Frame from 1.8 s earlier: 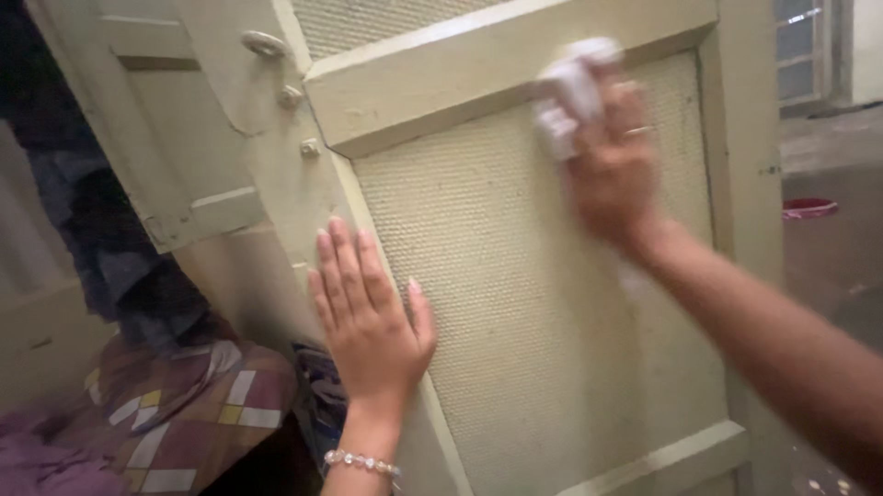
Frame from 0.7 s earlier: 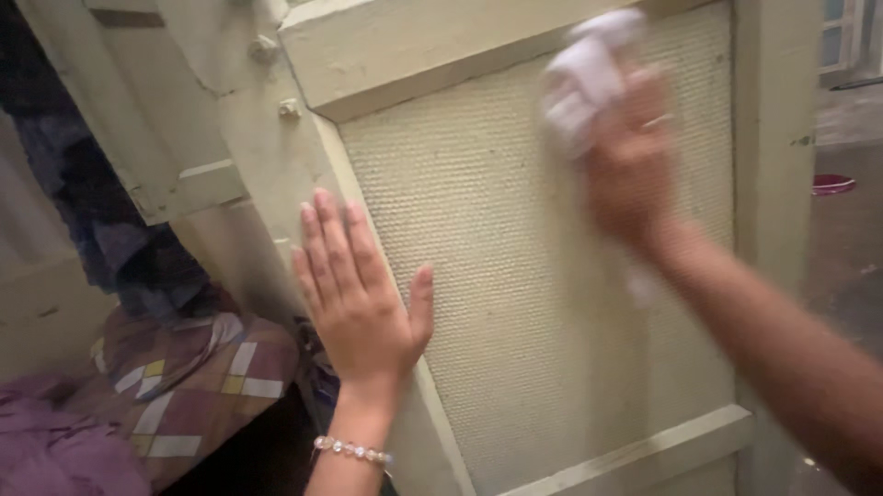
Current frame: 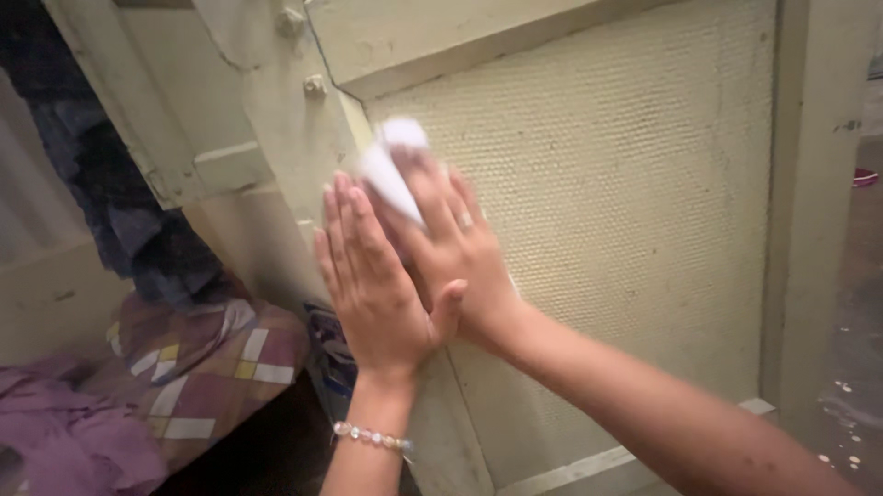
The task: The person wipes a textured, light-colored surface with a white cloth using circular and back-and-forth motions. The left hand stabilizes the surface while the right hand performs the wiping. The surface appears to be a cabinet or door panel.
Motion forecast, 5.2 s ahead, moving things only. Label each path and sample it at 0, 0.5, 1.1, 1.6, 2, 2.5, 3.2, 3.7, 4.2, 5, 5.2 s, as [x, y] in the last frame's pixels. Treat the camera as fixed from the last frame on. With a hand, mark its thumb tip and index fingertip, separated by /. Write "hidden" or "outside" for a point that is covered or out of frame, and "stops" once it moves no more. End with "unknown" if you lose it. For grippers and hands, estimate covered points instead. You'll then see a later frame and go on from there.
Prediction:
white cloth: [392, 168] [580, 198] [529, 66] [716, 209] [406, 190] [569, 51] [593, 281] [379, 132] [745, 78] [606, 74] [699, 50]
left hand: [463, 274]/[353, 194] [447, 249]/[365, 191] [450, 251]/[361, 188] [451, 249]/[360, 184] [449, 263]/[351, 188] [441, 258]/[355, 191] [442, 260]/[354, 193] [451, 257]/[352, 186] [448, 248]/[360, 187] [444, 256]/[358, 190] [444, 255]/[359, 191]
right hand: [399, 247]/[376, 191] [594, 215]/[567, 201] [529, 103]/[513, 47] [686, 240]/[722, 192] [432, 255]/[409, 206] [556, 88]/[577, 8] [611, 312]/[581, 298] [378, 208]/[350, 159] [720, 109]/[750, 51] [599, 98]/[601, 47] [679, 53]/outside

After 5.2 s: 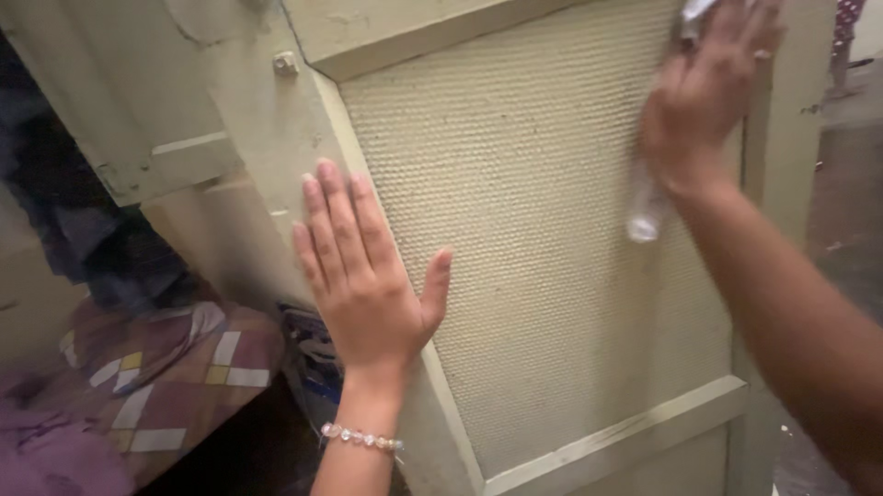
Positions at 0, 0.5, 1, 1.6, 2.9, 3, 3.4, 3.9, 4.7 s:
white cloth: [701, 19] [390, 209] [725, 81] [419, 93] [697, 57] [684, 53] [406, 247] [726, 198] [735, 242]
left hand: [446, 242]/[352, 177] [444, 255]/[341, 182] [442, 249]/[346, 184] [442, 245]/[343, 183] [451, 257]/[361, 193] [451, 259]/[360, 194] [445, 272]/[345, 201] [501, 374]/[466, 321] [472, 372]/[471, 325]
right hand: [681, 23]/outside [415, 280]/[383, 240] [707, 123]/[716, 63] [437, 136]/[406, 86] [691, 73]/[686, 40] [684, 67]/[684, 22] [422, 303]/[401, 249] [704, 233]/[727, 190] [703, 263]/[723, 223]

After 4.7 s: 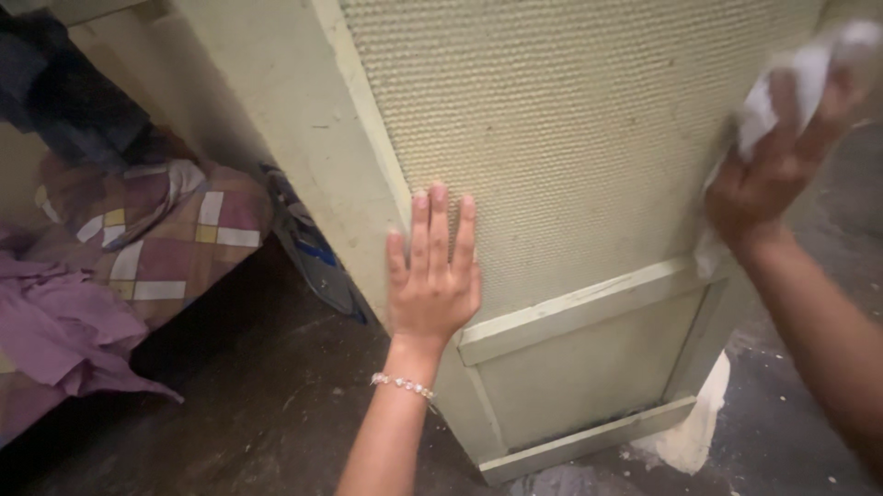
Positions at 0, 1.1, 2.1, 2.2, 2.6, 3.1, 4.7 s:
white cloth: [786, 94] [479, 120] [582, 150] [473, 181] [795, 59] [500, 188] [569, 301]
left hand: [464, 248]/[464, 195] [504, 286]/[439, 231] [488, 261]/[470, 211] [494, 264]/[455, 214] [491, 264]/[461, 211] [486, 267]/[460, 217] [496, 285]/[461, 226]
right hand: [739, 123]/[779, 69] [484, 172]/[481, 129] [555, 192]/[563, 144] [477, 228]/[456, 190] [739, 92]/[770, 31] [506, 229]/[493, 210] [580, 322]/[575, 312]

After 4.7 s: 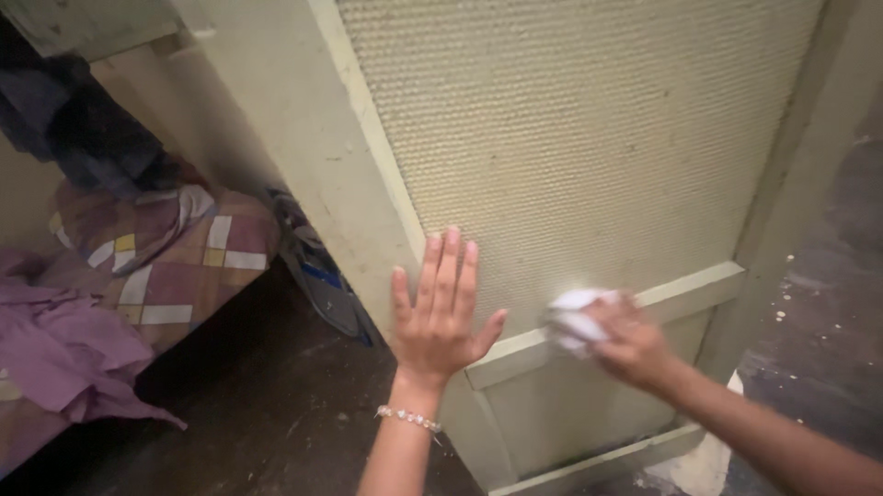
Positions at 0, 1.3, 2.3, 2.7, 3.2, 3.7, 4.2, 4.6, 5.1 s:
white cloth: [579, 318] outside outside [787, 126] [834, 41] outside outside outside outside
left hand: [506, 304]/[470, 243] [493, 289]/[473, 244] [476, 120]/[415, 19] [478, 116]/[414, 12] [479, 114]/[414, 10] [480, 116]/[416, 12] [481, 123]/[410, 17] [481, 119]/[409, 18] [491, 133]/[368, 18]
right hand: [592, 341]/[586, 330] outside [785, 32]/outside [746, 151]/[781, 89] [784, 88]/[833, 11] outside outside outside [342, 17]/outside

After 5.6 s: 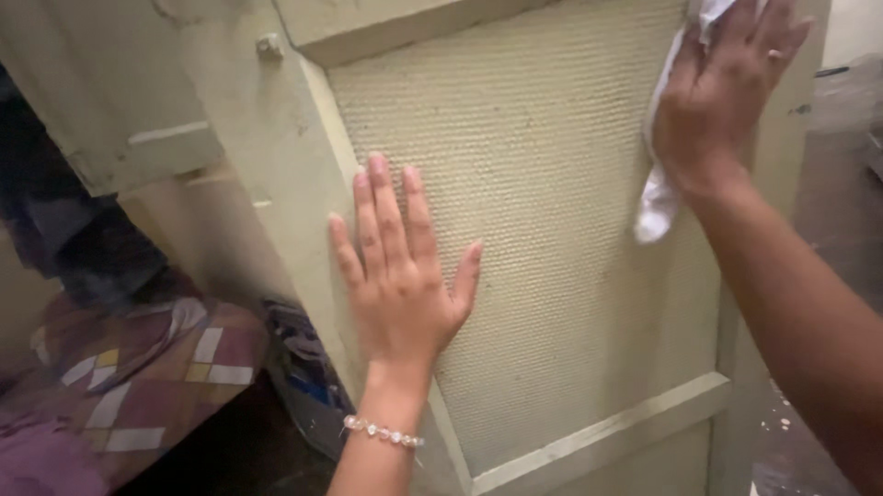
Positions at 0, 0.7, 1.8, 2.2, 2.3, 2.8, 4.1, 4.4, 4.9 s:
white cloth: [704, 25] [438, 240] [445, 191] [722, 55] [685, 56] [497, 97] [492, 69] [411, 67] [550, 41]
left hand: [473, 238]/[405, 171] [493, 296]/[410, 191] [491, 290]/[416, 208] [480, 262]/[433, 190] [485, 267]/[432, 192] [479, 269]/[412, 198] [503, 288]/[422, 201] [497, 285]/[412, 202] [495, 290]/[409, 206]
right hand: [690, 28]/outside [411, 303]/[389, 249] [427, 253]/[423, 191] [696, 71]/[716, 10] [657, 77]/[684, 10] [517, 124]/[489, 76] [493, 105]/[508, 32] [429, 127]/[402, 58] [542, 76]/[558, 8]

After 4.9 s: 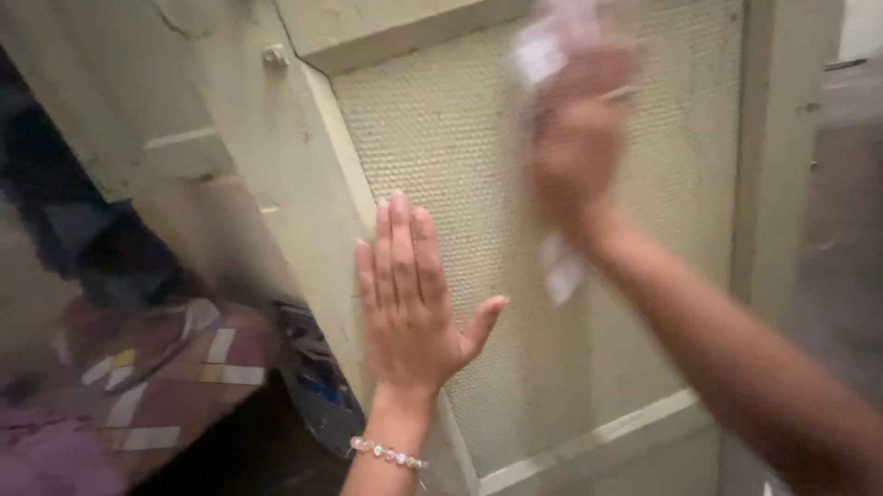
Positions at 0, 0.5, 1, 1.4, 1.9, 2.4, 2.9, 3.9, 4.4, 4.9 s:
white cloth: [555, 50] [675, 43] [413, 188] [712, 99] [460, 277] [669, 296] [255, 211] [284, 301] [255, 285] [208, 149]
left hand: [505, 295]/[420, 214] [490, 280]/[413, 209] [497, 296]/[406, 213] [480, 272]/[427, 207] [488, 282]/[423, 209] [484, 276]/[421, 208] [322, 327]/[232, 304] [236, 305]/[283, 274] [177, 313]/[281, 274] [174, 335]/[292, 286]
right hand: [548, 84]/[561, 18] [664, 62]/[668, 18] [412, 256]/[406, 202] [696, 125]/[703, 72] [467, 332]/[449, 300] [650, 324]/[666, 299] [300, 262]/[256, 246] [320, 322]/[263, 338] [294, 310]/[230, 306] [254, 211]/[204, 202]

